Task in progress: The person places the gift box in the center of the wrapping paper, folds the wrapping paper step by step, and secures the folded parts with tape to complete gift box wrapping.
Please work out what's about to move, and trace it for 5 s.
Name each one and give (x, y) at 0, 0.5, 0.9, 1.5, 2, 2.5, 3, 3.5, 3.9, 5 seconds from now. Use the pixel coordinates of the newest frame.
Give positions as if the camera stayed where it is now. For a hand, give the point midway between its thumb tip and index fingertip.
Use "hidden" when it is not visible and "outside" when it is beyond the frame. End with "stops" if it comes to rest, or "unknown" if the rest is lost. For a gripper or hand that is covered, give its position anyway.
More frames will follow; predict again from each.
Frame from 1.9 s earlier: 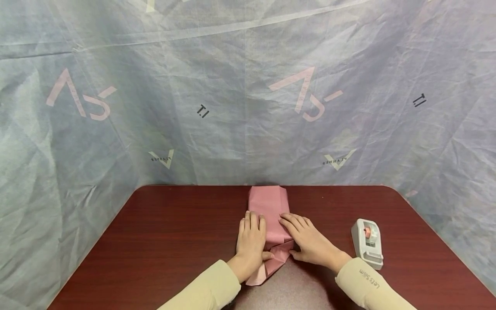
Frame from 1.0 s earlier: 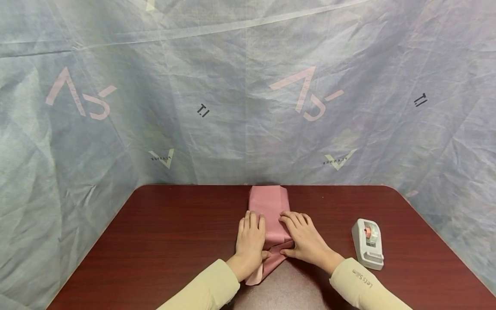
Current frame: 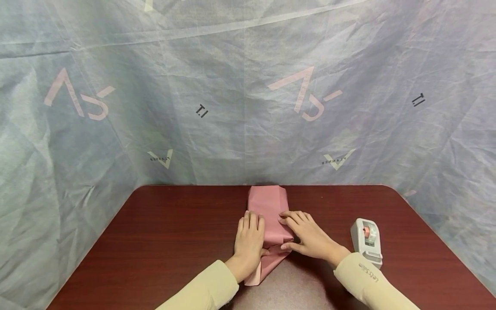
left hand: (266, 236) (267, 234) (265, 233) (250, 234) (248, 231) (248, 254) (249, 253) (249, 263) (250, 255) (254, 257)

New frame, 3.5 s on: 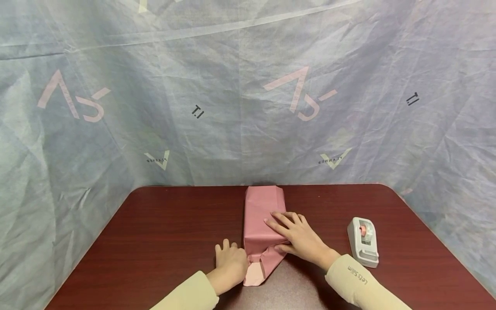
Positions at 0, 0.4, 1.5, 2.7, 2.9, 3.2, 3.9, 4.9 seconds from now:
left hand: (246, 263) (247, 255) (251, 257) (251, 256) (252, 256) (258, 254) (258, 254) (257, 260)

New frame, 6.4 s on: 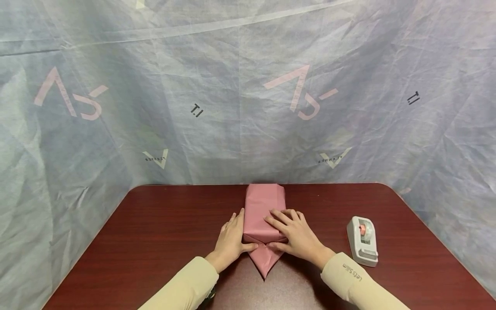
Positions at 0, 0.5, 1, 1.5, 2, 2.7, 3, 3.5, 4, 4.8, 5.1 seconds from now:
left hand: (251, 228) (251, 231) (253, 234) (254, 236) (254, 235) (252, 236) (251, 238) (249, 238) (257, 226) (267, 230) (267, 231)

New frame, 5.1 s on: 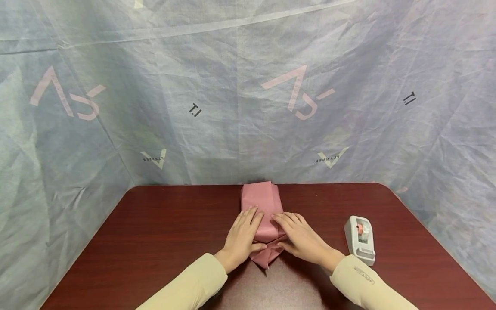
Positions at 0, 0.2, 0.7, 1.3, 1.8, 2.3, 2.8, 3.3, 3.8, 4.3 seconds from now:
right hand: (276, 232) (280, 241) (276, 268) (277, 275) (274, 281) (272, 261) (271, 264) (275, 272) (273, 275) (272, 268)

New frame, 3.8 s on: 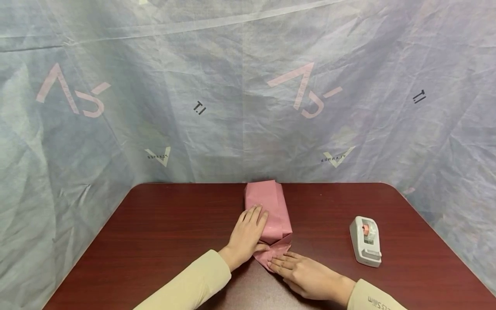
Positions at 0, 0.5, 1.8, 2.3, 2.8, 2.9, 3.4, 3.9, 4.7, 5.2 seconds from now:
right hand: (277, 275) (277, 268) (278, 275) (276, 269) (273, 267) (273, 267) (273, 261) (272, 271) (272, 266) (271, 255)

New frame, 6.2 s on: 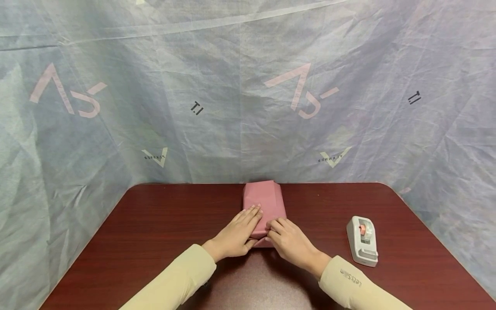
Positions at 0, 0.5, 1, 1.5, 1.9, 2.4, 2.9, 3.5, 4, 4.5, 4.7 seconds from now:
left hand: (260, 228) (264, 229) (264, 227) (265, 230) (268, 239) (271, 239) (269, 237) (267, 233) (268, 234) (266, 223) (267, 223)
right hand: (268, 237) (268, 235) (273, 236) (279, 233) unknown

